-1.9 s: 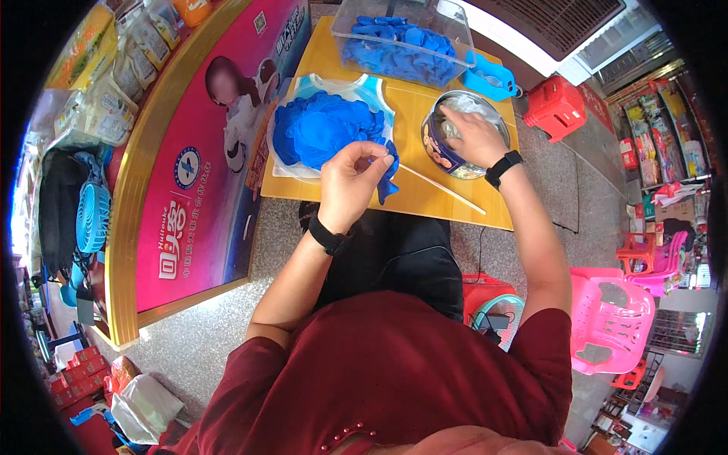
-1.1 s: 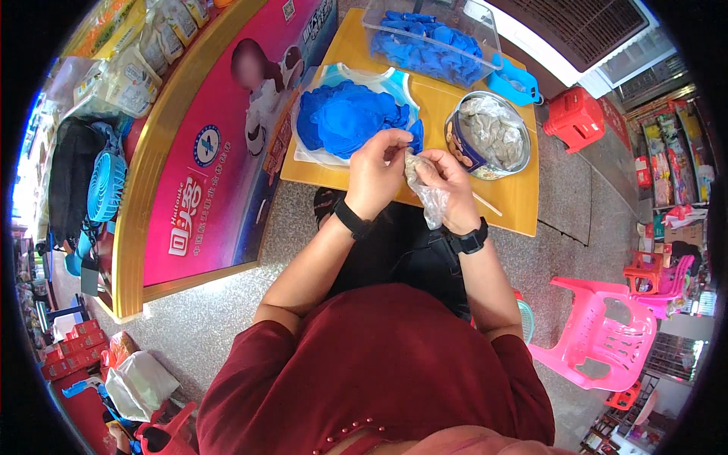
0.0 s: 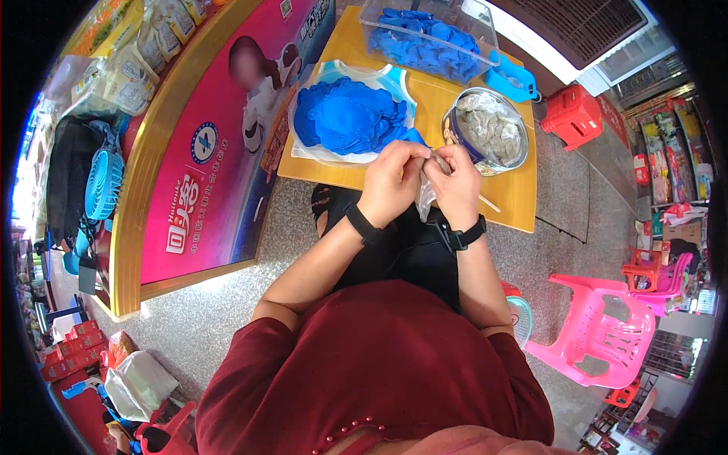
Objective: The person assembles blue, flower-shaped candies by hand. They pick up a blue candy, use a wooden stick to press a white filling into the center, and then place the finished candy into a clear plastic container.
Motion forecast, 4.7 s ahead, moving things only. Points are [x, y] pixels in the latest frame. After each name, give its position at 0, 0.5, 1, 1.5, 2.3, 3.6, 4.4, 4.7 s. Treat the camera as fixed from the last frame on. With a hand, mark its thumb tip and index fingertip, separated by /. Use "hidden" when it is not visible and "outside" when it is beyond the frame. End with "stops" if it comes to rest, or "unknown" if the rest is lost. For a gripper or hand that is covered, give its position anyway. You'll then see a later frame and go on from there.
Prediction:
blue flower-shaped piece: [414, 138] [421, 141] [424, 150] [424, 147] [423, 147] [425, 151] [427, 156] [417, 159]
left hand: [417, 160]/[424, 152] [416, 157]/[419, 140] [419, 163]/[423, 147] [420, 160]/[424, 142] [417, 158]/[419, 137] [421, 160]/[426, 139] [416, 163]/[421, 143] [410, 164]/[414, 145]

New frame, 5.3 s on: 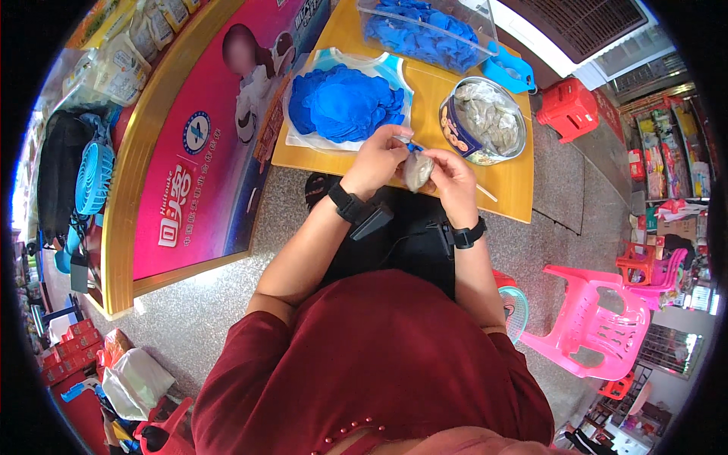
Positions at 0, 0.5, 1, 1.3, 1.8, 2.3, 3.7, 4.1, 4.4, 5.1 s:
blue flower-shaped piece: [414, 148] [416, 161] [423, 155] [419, 151] [417, 143] [423, 138] [420, 154] [420, 135] [429, 140] [426, 140]
small clear bag of whitish filling: [416, 169] [431, 163] [436, 164] [435, 163] [436, 160] [434, 159] [437, 157] [421, 163] [429, 170] [426, 168]
left hand: [406, 151]/[410, 135] [411, 152]/[416, 133] [415, 153]/[428, 136] [414, 153]/[425, 134] [419, 152]/[419, 132] [409, 155]/[412, 133] [417, 163]/[419, 141] [412, 154]/[414, 131] [418, 157]/[421, 134] [418, 159]/[425, 132]
right hand: [428, 166]/[422, 157] [430, 162]/[430, 150] [431, 157]/[434, 146] [427, 160]/[430, 148] [428, 158]/[428, 155] [428, 154]/[430, 151] [433, 160]/[439, 149] [426, 157]/[426, 153] [432, 157]/[434, 153] [436, 153]/[437, 150]

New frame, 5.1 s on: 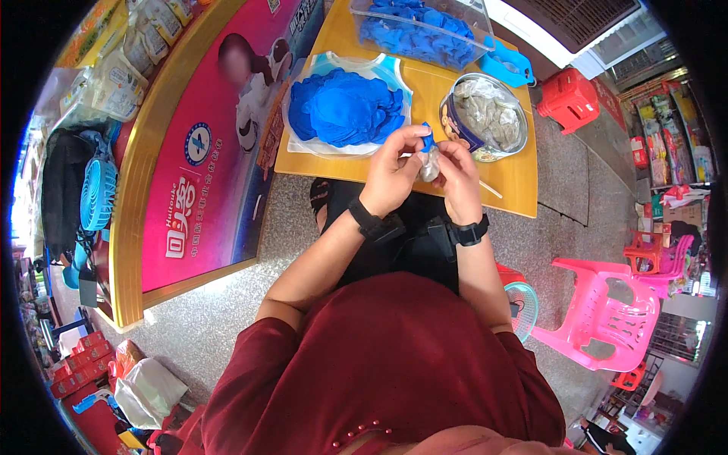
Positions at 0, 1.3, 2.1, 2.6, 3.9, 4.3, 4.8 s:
blue flower-shaped piece: [427, 140] [430, 142] [418, 174] [415, 177] [411, 149] [415, 151] [422, 152]
small clear bag of whitish filling: [429, 167] [425, 164] [415, 158] [432, 162] [425, 166] [429, 173] [425, 177]
left hand: [419, 159]/[425, 131] [417, 150]/[417, 130] [410, 151]/[411, 136] [417, 147]/[420, 135] [423, 144]/[424, 139] [428, 149]/[428, 141] [434, 156]/[437, 147]
right hand: [438, 152]/[439, 148] [436, 158]/[435, 156] [430, 164]/[429, 160] [431, 169]/[431, 150] [426, 156]/[426, 153] [428, 153]/[426, 155] [427, 159]/[421, 160]

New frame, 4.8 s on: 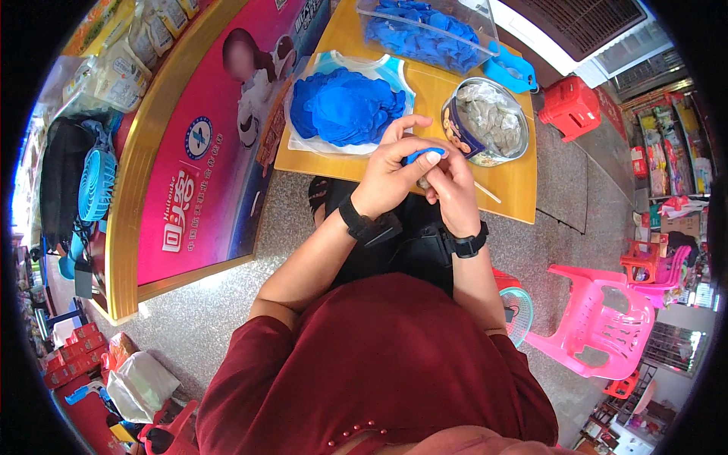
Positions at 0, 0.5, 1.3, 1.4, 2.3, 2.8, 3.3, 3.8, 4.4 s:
blue flower-shaped piece: [423, 155] [441, 139] [428, 152] [424, 153] [428, 149] [424, 148] [442, 148] [430, 150] [448, 139]
small clear bag of whitish filling: [425, 180] [441, 173] [446, 171] [441, 170] [422, 173] [417, 173] [438, 168] hidden hidden
left hand: [435, 159]/[438, 149] [431, 162]/[433, 146] [434, 153]/[433, 138] [428, 149]/[433, 144] [419, 141]/[435, 150] [412, 136]/[431, 139] [437, 160]/[437, 138] [427, 156]/[430, 148] [432, 154]/[436, 132]
right hand: [428, 161]/[422, 162] [446, 159]/[444, 159] [441, 170]/[446, 163] [438, 166]/[441, 157] [425, 173]/[425, 167] [424, 174]/[421, 168] [448, 158]/[447, 158] [448, 153]/[443, 167] [438, 155]/[442, 151]

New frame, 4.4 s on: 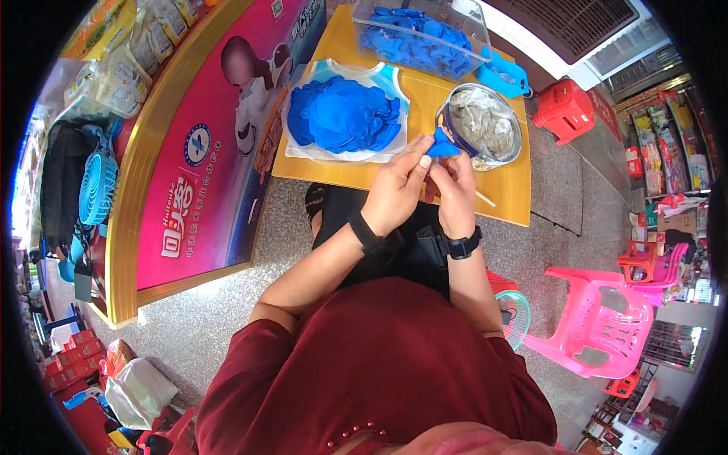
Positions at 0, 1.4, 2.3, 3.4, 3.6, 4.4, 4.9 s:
blue flower-shaped piece: [442, 144] [414, 135] [410, 142] [443, 172] [433, 169] [413, 153] [411, 160]
left hand: [427, 159]/[431, 138] [413, 148]/[426, 148] [406, 143]/[421, 139] [443, 170]/[446, 156] [424, 154]/[437, 149] [405, 142]/[416, 137] [393, 139]/[407, 138]
right hand: [433, 160]/[437, 157] [421, 172]/[421, 145] [412, 173]/[418, 147] [459, 157]/[455, 147] [461, 156]/[454, 148] [414, 174]/[423, 160] [414, 177]/[423, 157]

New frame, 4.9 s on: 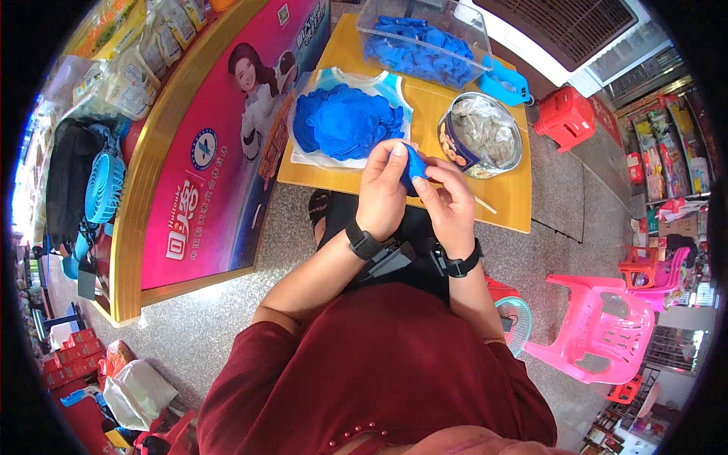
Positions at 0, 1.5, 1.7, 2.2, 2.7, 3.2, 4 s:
blue flower-shaped piece: [413, 167] [434, 167] [426, 159] [413, 118] hidden hidden hidden
blue flower-shaped piece: hidden hidden hidden hidden hidden [357, 116] [398, 141]
left hand: [396, 146]/[410, 146] [432, 164]/[433, 156] [423, 160]/[423, 150] [401, 142]/[396, 125] [364, 127]/[365, 121] [318, 107]/[321, 101] [391, 133]/[375, 117]
right hand: [417, 183]/[425, 164] [452, 147]/[444, 146] [452, 145]/[438, 150] [424, 120]/[432, 126] [457, 33]/[462, 35] [369, 119]/[380, 117] [411, 144]/[420, 132]

